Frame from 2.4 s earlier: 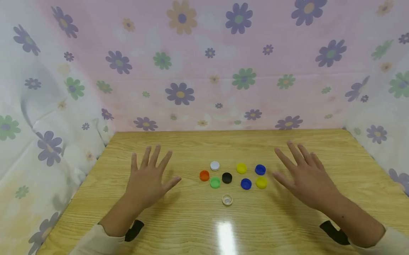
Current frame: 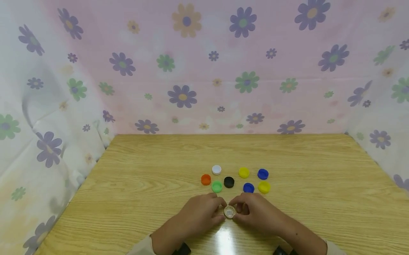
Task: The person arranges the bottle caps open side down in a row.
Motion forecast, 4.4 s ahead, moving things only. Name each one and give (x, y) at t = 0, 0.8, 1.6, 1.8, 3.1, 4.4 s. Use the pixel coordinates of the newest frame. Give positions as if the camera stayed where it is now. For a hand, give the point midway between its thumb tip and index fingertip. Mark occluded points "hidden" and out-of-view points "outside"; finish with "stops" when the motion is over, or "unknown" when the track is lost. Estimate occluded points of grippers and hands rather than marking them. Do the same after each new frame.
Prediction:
beige bottle cap with printed top: (229, 212) (229, 214) (230, 201) (230, 199) (230, 193) (230, 193)
left hand: (230, 214) (230, 216) (232, 203) (233, 200) (233, 196) (234, 195)
right hand: (234, 214) (233, 216) (235, 202) (234, 200) (235, 193) (235, 191)

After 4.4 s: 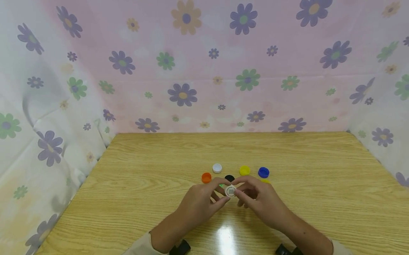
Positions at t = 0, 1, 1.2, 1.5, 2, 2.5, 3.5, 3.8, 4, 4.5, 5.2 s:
beige bottle cap with printed top: (231, 191) (206, 202) (206, 205) (205, 208) stops
green bottle cap: (220, 186) (220, 186) (220, 186) (220, 186) (220, 186) (220, 186) (218, 188) (219, 186) (220, 180) (221, 175) (219, 167)
left hand: (234, 193) (209, 207) (209, 210) (208, 213) (211, 200) (217, 186) (220, 190) (221, 189) (223, 183) (225, 177) (223, 170)
right hand: (236, 190) (210, 207) (210, 210) (211, 213) (214, 203) (222, 185) (222, 191) (223, 190) (224, 184) (225, 178) (225, 170)

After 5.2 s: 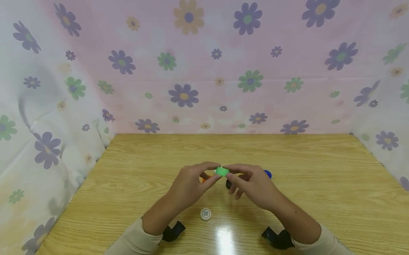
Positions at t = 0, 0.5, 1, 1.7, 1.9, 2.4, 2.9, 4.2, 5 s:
green bottle cap: (222, 171) (222, 171) (221, 172) (222, 173) (221, 177) (220, 190) (218, 205) (218, 215) (218, 214)
left hand: (225, 174) (223, 171) (225, 175) (224, 177) (223, 180) (222, 196) (220, 209) (217, 220) (217, 202)
right hand: (227, 174) (227, 173) (228, 171) (228, 177) (226, 181) (225, 196) (224, 211) (224, 220) (229, 211)

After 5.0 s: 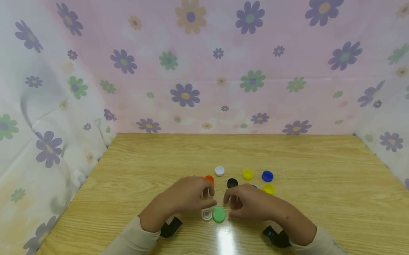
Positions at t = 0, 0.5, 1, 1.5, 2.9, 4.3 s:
orange bottle cap: (209, 180) (209, 180) (208, 181) (209, 184) (211, 170) (212, 163)
left hand: (218, 202) (212, 179) (210, 182) (212, 187) (215, 175) (214, 166)
right hand: (230, 211) (223, 183) (215, 184) (214, 187) (214, 174) (217, 163)

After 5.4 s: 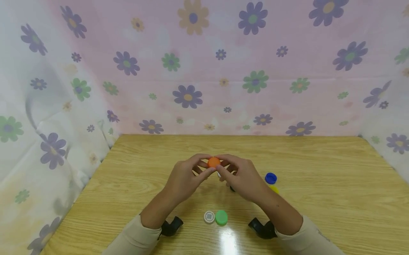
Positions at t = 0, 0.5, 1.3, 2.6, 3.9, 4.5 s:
orange bottle cap: (214, 163) (225, 178) (233, 200) (234, 216) stops
left hand: (218, 166) (230, 181) (237, 205) (236, 222) (234, 222) (233, 208)
right hand: (217, 163) (226, 181) (235, 205) (237, 223) (235, 223) (240, 207)

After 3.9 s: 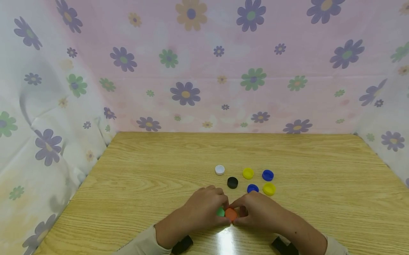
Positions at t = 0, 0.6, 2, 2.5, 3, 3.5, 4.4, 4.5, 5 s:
white bottle cap with blue top: (220, 170) (220, 170) (219, 170) (219, 174) (219, 178) (222, 175) (222, 165) (222, 163) (222, 159)
left hand: (232, 219) (230, 205) (223, 174) (222, 177) (222, 180) (223, 178) (225, 169) (225, 167) (225, 162)
right hand: (232, 220) (237, 203) (227, 174) (226, 178) (226, 180) (226, 177) (226, 166) (227, 164) (228, 161)

